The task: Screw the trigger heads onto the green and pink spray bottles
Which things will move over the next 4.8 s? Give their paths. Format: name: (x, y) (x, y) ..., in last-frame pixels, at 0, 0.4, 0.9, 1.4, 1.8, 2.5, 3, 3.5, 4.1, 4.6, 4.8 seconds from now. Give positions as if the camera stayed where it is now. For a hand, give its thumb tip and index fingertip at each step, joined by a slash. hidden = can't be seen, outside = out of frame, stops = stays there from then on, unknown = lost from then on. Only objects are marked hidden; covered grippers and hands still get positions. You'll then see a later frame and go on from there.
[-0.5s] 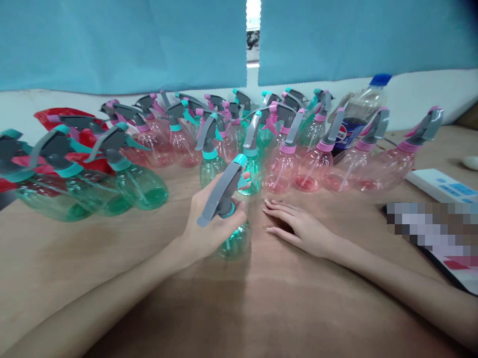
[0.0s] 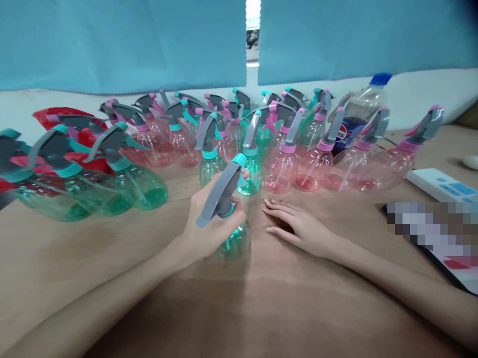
green spray bottle: (230, 221) (229, 220) (229, 220) (229, 220) (230, 220) (230, 220) (230, 219) (229, 221) (227, 223) (169, 246) (162, 221)
left hand: (241, 204)/(247, 178) (237, 205)/(236, 197) (241, 207)/(243, 190) (241, 202)/(246, 183) (243, 202)/(244, 186) (243, 201)/(244, 183) (248, 204)/(246, 171) unknown
right hand: (270, 231)/(262, 212) (270, 231)/(261, 212) (270, 231)/(261, 212) (270, 232)/(261, 212) (270, 232)/(262, 212) (270, 231)/(262, 212) (270, 231)/(262, 211) (270, 231)/(262, 211) (258, 250)/(249, 213) (171, 271)/(183, 233) (159, 241)/(169, 210)

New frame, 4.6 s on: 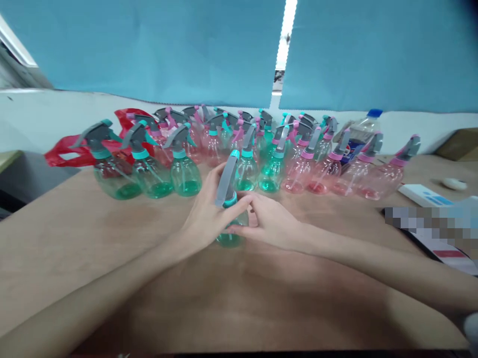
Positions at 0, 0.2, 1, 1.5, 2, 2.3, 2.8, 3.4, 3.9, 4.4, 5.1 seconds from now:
green spray bottle: (229, 207) (215, 195) (214, 168) (214, 163) stops
green spray bottle: (246, 162) (246, 162) (246, 162) (246, 162) (246, 164) (245, 165) (257, 192) (289, 212) (281, 198) (281, 194) (280, 194)
left hand: (247, 198)/(235, 163) (212, 203)/(195, 168) (190, 204)/(186, 192) (209, 202)/(209, 195) (228, 203)/(229, 196) (235, 202)/(236, 196) (257, 195)/(245, 176) (308, 197)/(306, 180) (289, 187)/(295, 175) (288, 186)/(291, 180) (288, 188)/(296, 171)
right hand: (227, 228)/(232, 204) (213, 209)/(218, 188) (211, 176)/(220, 163) (243, 175)/(244, 165) (240, 166)/(251, 154) (237, 168)/(248, 162) (256, 201)/(260, 186) (293, 236)/(296, 212) (303, 233)/(293, 208) (301, 230)/(293, 211) (301, 227)/(292, 206)

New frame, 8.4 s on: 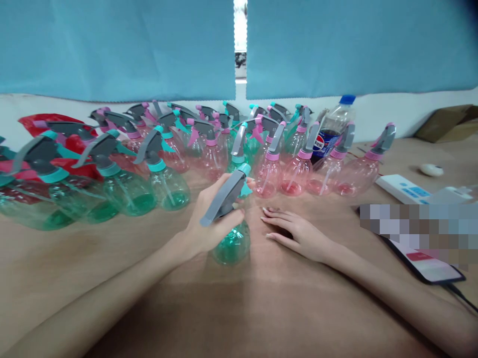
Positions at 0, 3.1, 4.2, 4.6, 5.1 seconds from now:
left hand: (241, 211)/(251, 189) (244, 211)/(247, 203) (248, 209)/(255, 186) (248, 212)/(252, 191) (247, 211)/(248, 203)

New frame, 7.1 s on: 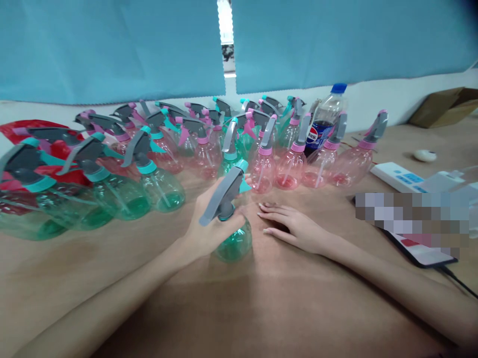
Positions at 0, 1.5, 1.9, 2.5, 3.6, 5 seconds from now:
green spray bottle: (229, 222) hidden (231, 223) (231, 221) (190, 192) (193, 172)
right hand: (266, 233)/(257, 216) (266, 233)/(256, 216) (266, 233)/(257, 216) (257, 256)/(248, 218) (169, 206)/(188, 184) (233, 178)/(241, 167)

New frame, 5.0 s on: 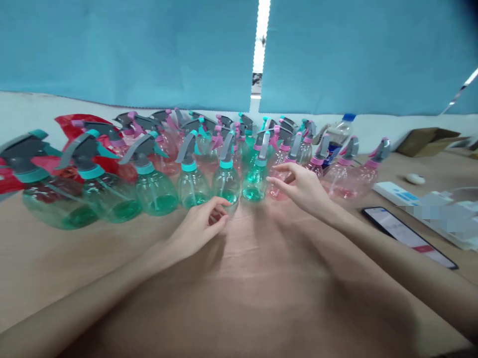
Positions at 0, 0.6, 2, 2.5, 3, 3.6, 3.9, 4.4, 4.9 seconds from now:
green spray bottle: (258, 172) (259, 172) (277, 219) (276, 215) (277, 216) (270, 214) (270, 213) (267, 212) (261, 204)
left hand: (228, 216)/(231, 210) (251, 220)/(253, 216) (281, 205)/(289, 185) (281, 206)/(285, 184) (279, 208)/(285, 197) (274, 208)/(279, 185) (272, 205)/(279, 179) (274, 202)/(278, 185) (267, 197)/(272, 175)
right hand: (268, 179)/(272, 171) (250, 171)/(259, 170) (287, 255)/(279, 222) (289, 247)/(279, 220) (292, 245)/(280, 221) (294, 240)/(282, 220) (295, 236)/(282, 221) stops

